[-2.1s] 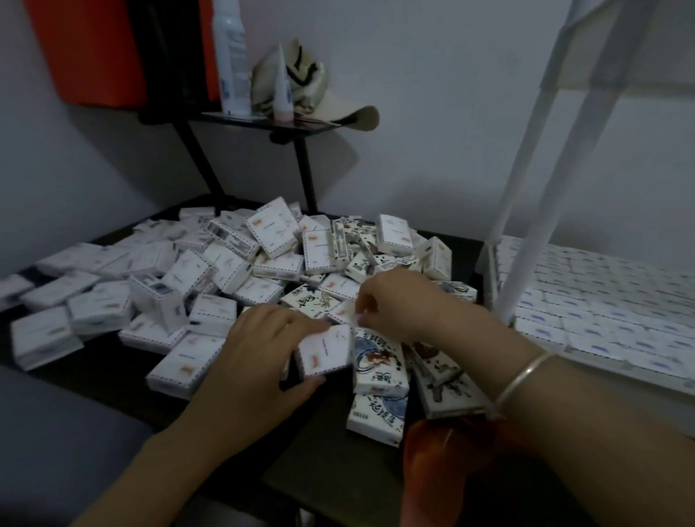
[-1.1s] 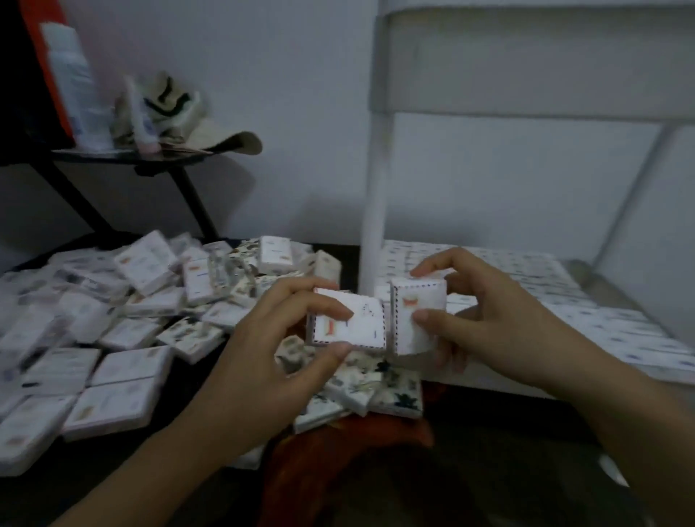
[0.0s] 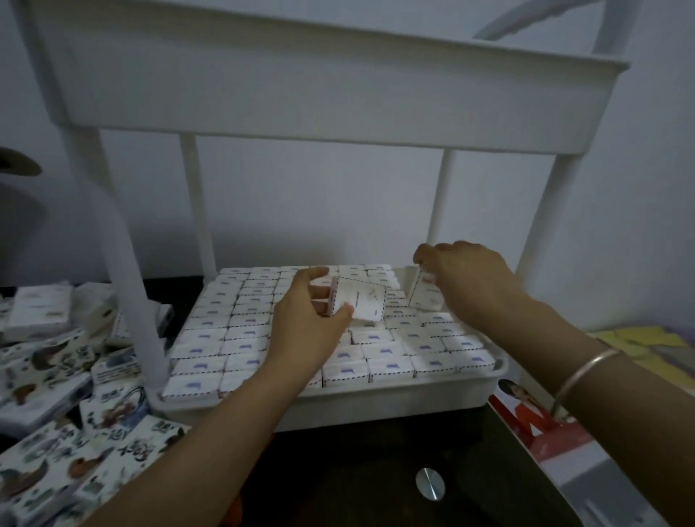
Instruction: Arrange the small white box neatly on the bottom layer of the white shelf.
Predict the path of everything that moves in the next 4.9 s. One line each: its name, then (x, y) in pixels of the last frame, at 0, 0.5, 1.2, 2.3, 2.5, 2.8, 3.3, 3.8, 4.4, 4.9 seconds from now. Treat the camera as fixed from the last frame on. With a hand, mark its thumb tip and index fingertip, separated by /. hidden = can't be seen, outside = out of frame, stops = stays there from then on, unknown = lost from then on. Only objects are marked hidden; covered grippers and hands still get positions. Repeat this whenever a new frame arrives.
small white pack with striped border: (358, 299) (359, 298) (426, 276) hidden hidden hidden hidden hidden hidden hidden
small white pack with striped border: (427, 289) (426, 304) hidden hidden hidden hidden hidden hidden hidden hidden
small white pack with striped border: outside outside outside outside outside outside outside outside outside (325, 305)
small white pack with striped border: (39, 311) (39, 311) (39, 311) (39, 311) (39, 311) (39, 311) (34, 308) outside (154, 377) (414, 301)
left hand: (350, 299)/(329, 263) (348, 299)/(342, 269) (423, 283)/(432, 256) (52, 434)/(102, 413) outside outside outside outside outside (350, 318)/(346, 290)
right hand: (445, 269)/(420, 253) (439, 300)/(414, 290) (440, 310)/(422, 305) (129, 401)/(108, 397) (14, 398)/outside (30, 303)/(30, 241) (16, 311)/(10, 267) outside (140, 366)/(138, 311) (430, 291)/(428, 271)

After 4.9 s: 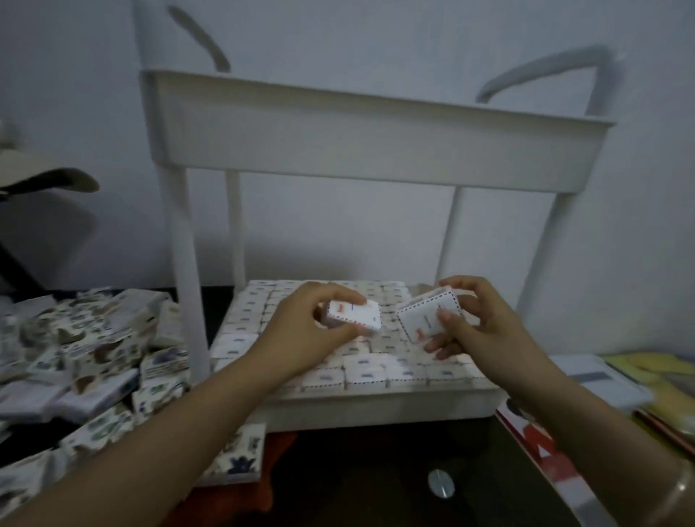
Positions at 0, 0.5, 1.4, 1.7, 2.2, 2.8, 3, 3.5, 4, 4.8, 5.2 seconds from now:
small white pack with striped border: (353, 315) (362, 306) (366, 306) (374, 293) (400, 281) (413, 266) (423, 276) (427, 295) (411, 290) hidden hidden
small white pack with striped border: (429, 315) (436, 280) (434, 291) (439, 292) (439, 285) (435, 287) (434, 297) (428, 310) hidden hidden hidden
left hand: (373, 328)/(369, 303) (351, 298)/(370, 294) (351, 290)/(373, 291) (361, 284)/(380, 277) (392, 281)/(401, 260) (412, 266)/(413, 238) (422, 281)/(429, 264) (425, 297)/(434, 288) (398, 291)/(417, 280) outside outside
right hand: (443, 307)/(441, 289) (438, 283)/(444, 245) (450, 289)/(438, 267) (453, 293)/(459, 276) (448, 281)/(458, 275) (437, 294)/(445, 273) (436, 296)/(437, 288) (442, 295)/(443, 301) (434, 288)/(429, 273) (41, 407)/(34, 407) (87, 392)/(104, 393)

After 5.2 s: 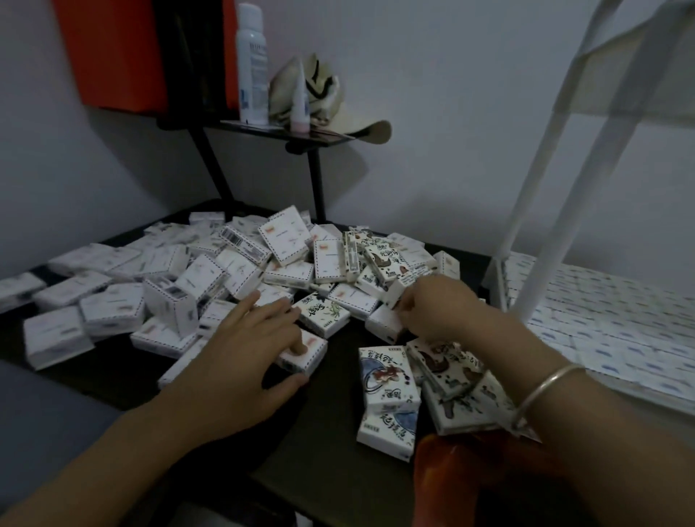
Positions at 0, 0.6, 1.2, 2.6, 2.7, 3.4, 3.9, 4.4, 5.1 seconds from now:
small white pack with striped border: (303, 352) (320, 334) (622, 351) (680, 259) (687, 262) outside outside outside hidden
small white pack with striped border: (386, 322) (393, 293) outside outside outside outside outside hidden hidden
left hand: (306, 386)/(304, 359) (332, 371)/(341, 301) (619, 365)/(647, 319) (679, 264)/(655, 244) (683, 264)/(666, 238) outside outside outside (596, 315)/(646, 339)
right hand: (401, 310)/(404, 315) (379, 302)/(385, 265) outside outside outside outside outside outside (688, 320)/(674, 317)

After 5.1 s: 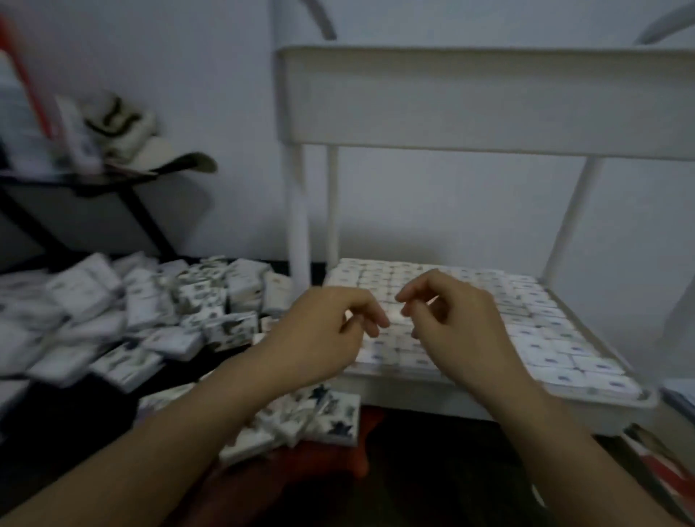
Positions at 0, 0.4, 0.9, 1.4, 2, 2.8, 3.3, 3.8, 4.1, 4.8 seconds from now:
small white pack with striped border: hidden outside outside outside (84, 379) (512, 236) (519, 237) (522, 258) (531, 270) hidden
small white pack with striped border: outside outside (24, 400) (87, 403) (261, 306) (566, 339) hidden hidden hidden (597, 270)
left hand: (354, 313)/(389, 326) (33, 435)/(77, 405) outside outside (156, 365)/(168, 333) (498, 230)/(505, 212) (508, 240)/(515, 219) (517, 261)/(528, 249) (523, 264)/(532, 266) (538, 282)/(532, 269)
right hand: (415, 302)/(399, 303) (169, 374)/(147, 374) outside/(13, 367) (2, 419)/(59, 378) (220, 284)/(213, 253) (539, 285)/(529, 277) (510, 281)/(509, 268) (514, 285)/(511, 282) (514, 286)/(513, 286) (610, 258)/(637, 243)

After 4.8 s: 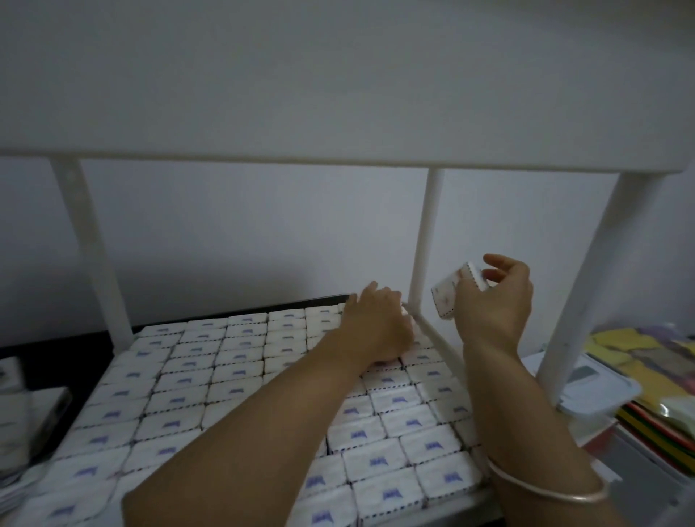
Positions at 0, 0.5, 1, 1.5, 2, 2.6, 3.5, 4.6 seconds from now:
small white pack with striped border: (458, 290) (436, 299) (426, 308) (418, 319) hidden hidden hidden hidden
pack with green plant print: outside outside outside outside outside outside outside (443, 323)
left hand: (405, 311)/(398, 293) (424, 334)/(410, 295) (418, 339)/(405, 298) (415, 330)/(402, 300) (389, 314)/(394, 291) unknown
right hand: (467, 275)/(487, 256) (427, 287)/(436, 274) (415, 301)/(424, 294) (439, 307)/(435, 309) (413, 283)/(410, 272) outside outside (458, 302)/(457, 283)

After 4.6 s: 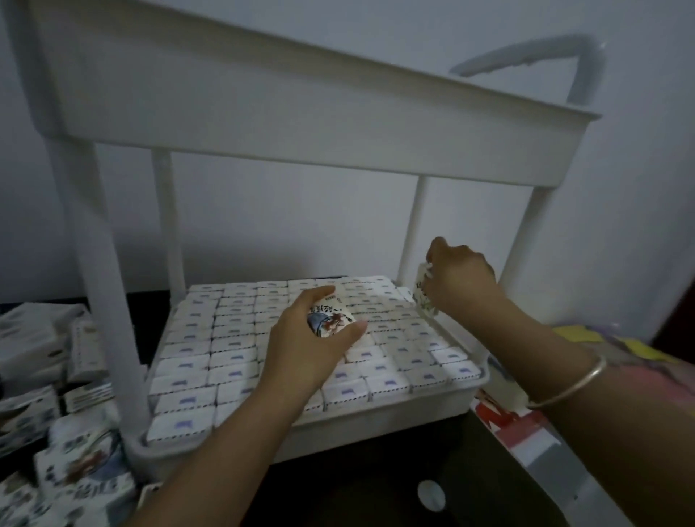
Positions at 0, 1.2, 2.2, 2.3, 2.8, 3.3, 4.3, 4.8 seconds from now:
pack with blue cartoon print: (330, 317) (418, 278) hidden hidden hidden hidden hidden hidden
left hand: (371, 321)/(341, 282) (332, 303)/(343, 291) (332, 319)/(354, 304) (331, 319)/(355, 306) outside unknown
right hand: (437, 273)/(437, 260) (416, 258)/(425, 238) (438, 310)/(439, 305) (418, 294)/(416, 279) (7, 461)/(1, 464) unknown

